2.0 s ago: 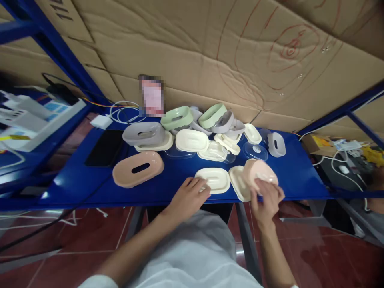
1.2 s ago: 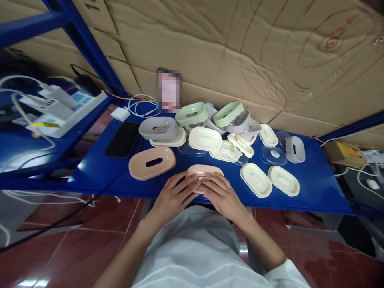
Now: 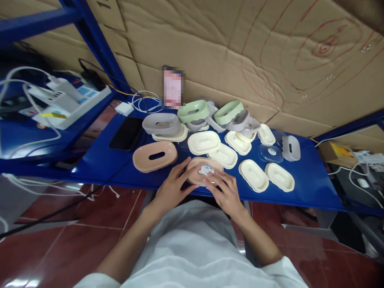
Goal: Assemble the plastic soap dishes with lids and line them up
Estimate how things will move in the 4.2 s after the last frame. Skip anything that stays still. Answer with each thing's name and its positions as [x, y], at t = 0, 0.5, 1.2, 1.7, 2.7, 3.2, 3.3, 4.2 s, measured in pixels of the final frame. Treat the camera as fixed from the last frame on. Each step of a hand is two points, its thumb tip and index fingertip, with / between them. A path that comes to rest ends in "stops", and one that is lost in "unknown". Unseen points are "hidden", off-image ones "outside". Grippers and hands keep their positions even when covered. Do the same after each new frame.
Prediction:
pink soap dish: [205, 172] [204, 174] [309, 179] [307, 175] stops
pink soap dish: [155, 156] [155, 156] [173, 168] [199, 175] [197, 175] [170, 166] [168, 172] [171, 172]
cream soap dish base: [204, 142] [204, 142] [204, 142] [204, 142] [204, 142] [216, 148] [216, 147] [229, 162]
clear plastic lid: [206, 170] [206, 173] [312, 176] stops
clear plastic lid: [187, 146] [187, 146] [187, 146] [187, 146] [187, 146] [187, 146] [187, 146] [207, 183]
left hand: [195, 184]/[198, 166] [196, 186]/[200, 169] [171, 186]/[179, 178] [194, 189]/[201, 185] [191, 189]/[196, 186] [167, 181]/[170, 175] [166, 185]/[166, 179] [166, 187]/[171, 179]
right hand: [211, 188]/[202, 181] [210, 189]/[209, 174] [301, 182]/[321, 179] [226, 176]/[222, 163] [209, 192]/[199, 181] [218, 158]/[219, 146] [206, 159]/[205, 143] [215, 187]/[209, 179]

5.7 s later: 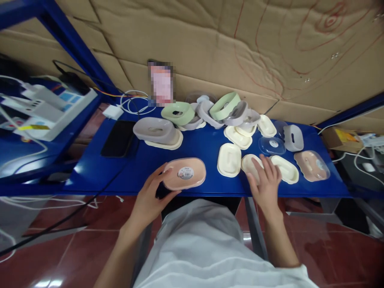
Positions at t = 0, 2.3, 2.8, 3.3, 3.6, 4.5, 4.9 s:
pink soap dish: [184, 174] hidden [310, 138] stops
cream soap dish base: [253, 166] [213, 170] [213, 170] [214, 170] [208, 178] hidden hidden
lavender soap dish: [293, 138] [293, 138] [293, 138] [284, 130] [218, 170] [210, 175] [209, 174]
clear plastic lid: [185, 172] hidden [312, 136] stops
clear plastic lid: [272, 145] [272, 145] [272, 145] [272, 145] [272, 145] [272, 145] [267, 151]
left hand: [178, 188]/[170, 169] [200, 190]/[207, 180] [204, 189]/[212, 181] [202, 189]/[213, 183] [198, 186]/[209, 177] [199, 187]/[204, 185] [198, 188]/[204, 175]

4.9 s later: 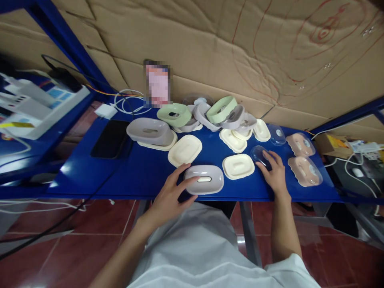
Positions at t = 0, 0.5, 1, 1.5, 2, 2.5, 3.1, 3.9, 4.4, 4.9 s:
cream soap dish base: [185, 150] [185, 150] [185, 150] [185, 150] [185, 150] [185, 150] [185, 151] [193, 162] stops
cream soap dish base: [238, 166] [238, 166] [238, 166] [238, 166] [238, 166] [238, 166] [238, 166] [231, 170] [224, 175] [236, 167]
lavender soap dish: [204, 179] [201, 181] [204, 181] [206, 181] [205, 181] [208, 186] [282, 142] stops
clear plastic lid: [262, 157] [203, 178] [204, 178] [206, 178] [205, 178] [208, 183] [283, 140] stops
clear plastic lid: [277, 135] [277, 135] [277, 135] [277, 135] [265, 130] stops
left hand: [192, 193]/[199, 179] [193, 193]/[193, 168] [192, 193]/[194, 170] [194, 193]/[195, 170] [195, 194]/[193, 170] [198, 200]/[199, 173] [186, 179]/[186, 161] [186, 177]/[187, 172] stops
right hand: [259, 163]/[263, 152] [200, 196]/[197, 178] [256, 146]/[255, 134] [271, 141]/[276, 134] [266, 136]/[268, 124] [212, 203]/[206, 181] [271, 151]/[290, 137] [230, 179]/[232, 164] [226, 183]/[229, 163] [216, 121]/[211, 116]

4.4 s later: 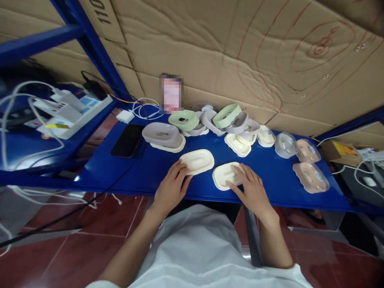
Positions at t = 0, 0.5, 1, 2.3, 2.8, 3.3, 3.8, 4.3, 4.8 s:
cream soap dish base: [197, 162] [198, 164] [203, 173] hidden hidden hidden hidden hidden hidden
cream soap dish base: [229, 176] [241, 167] stops
green soap dish: [227, 115] [228, 114] [208, 160] [200, 167] [200, 171] [200, 172] [201, 171] [278, 165] [283, 157]
clear plastic lid: hidden hidden hidden [224, 126] [208, 155] [200, 169] [201, 168] [280, 163] [286, 154]
left hand: [190, 177]/[192, 172] [191, 177]/[192, 174] [190, 181]/[193, 163] [193, 181]/[197, 171] [190, 182]/[190, 173] [192, 183]/[191, 159] [193, 183]/[191, 165] [190, 178]/[193, 171] [190, 178]/[193, 172]
right hand: [231, 184]/[234, 165] [222, 125]/[217, 121] [226, 178]/[215, 177] [221, 128]/[222, 119] [222, 174]/[218, 169] [211, 186]/[198, 178] [208, 187]/[200, 174] [272, 171]/[284, 164] [260, 166]/[262, 154]

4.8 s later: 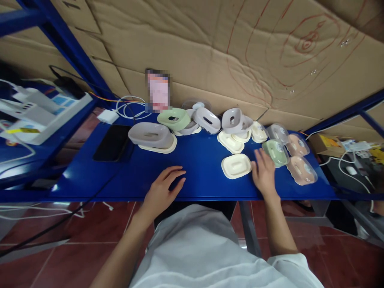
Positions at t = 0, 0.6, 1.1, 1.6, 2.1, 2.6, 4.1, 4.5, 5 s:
cream soap dish base: [236, 166] [198, 173] [193, 166] [195, 175] hidden hidden hidden hidden hidden
cream soap dish base: [230, 142] [230, 143] [220, 150] stops
lavender soap dish: [232, 120] [232, 120] [232, 119] [194, 165] [194, 168] [194, 168] [194, 169] [194, 172] [196, 175]
lavender soap dish: [207, 120] [207, 120] [207, 120] [207, 120] [207, 120] [208, 121] [196, 145] stops
left hand: [183, 179]/[186, 173] [190, 186]/[190, 175] [184, 180]/[188, 176] [183, 183]/[192, 171] [185, 182]/[191, 176] [185, 182]/[191, 177] [185, 183]/[186, 169] [187, 186]/[187, 166] [187, 188]/[188, 169]
right hand: [253, 163]/[254, 151] [228, 158]/[230, 148] [229, 131]/[226, 124] [209, 183]/[200, 176] [212, 142]/[209, 137] [210, 134]/[212, 135] [200, 187]/[193, 169] [201, 187]/[192, 171] [201, 193]/[193, 175]

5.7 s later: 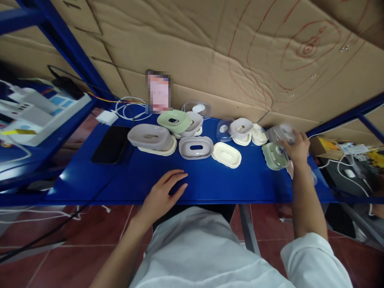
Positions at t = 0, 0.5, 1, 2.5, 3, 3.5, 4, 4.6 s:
lavender soap dish: [257, 148] [286, 134] stops
lavender soap dish: [196, 147] [196, 147] [198, 148] [215, 154] [211, 151] [209, 155] [208, 150] [211, 157]
clear plastic lid: [261, 146] [289, 131] stops
clear plastic lid: [224, 130] [224, 130] [224, 130] [224, 130] [224, 130] [220, 124] [207, 133] [210, 139]
left hand: [185, 185]/[188, 176] [185, 185]/[188, 178] [200, 159]/[203, 159] [206, 168]/[210, 162] [204, 162]/[207, 160] [205, 166]/[206, 160] [203, 159]/[207, 144] [200, 167]/[209, 153]

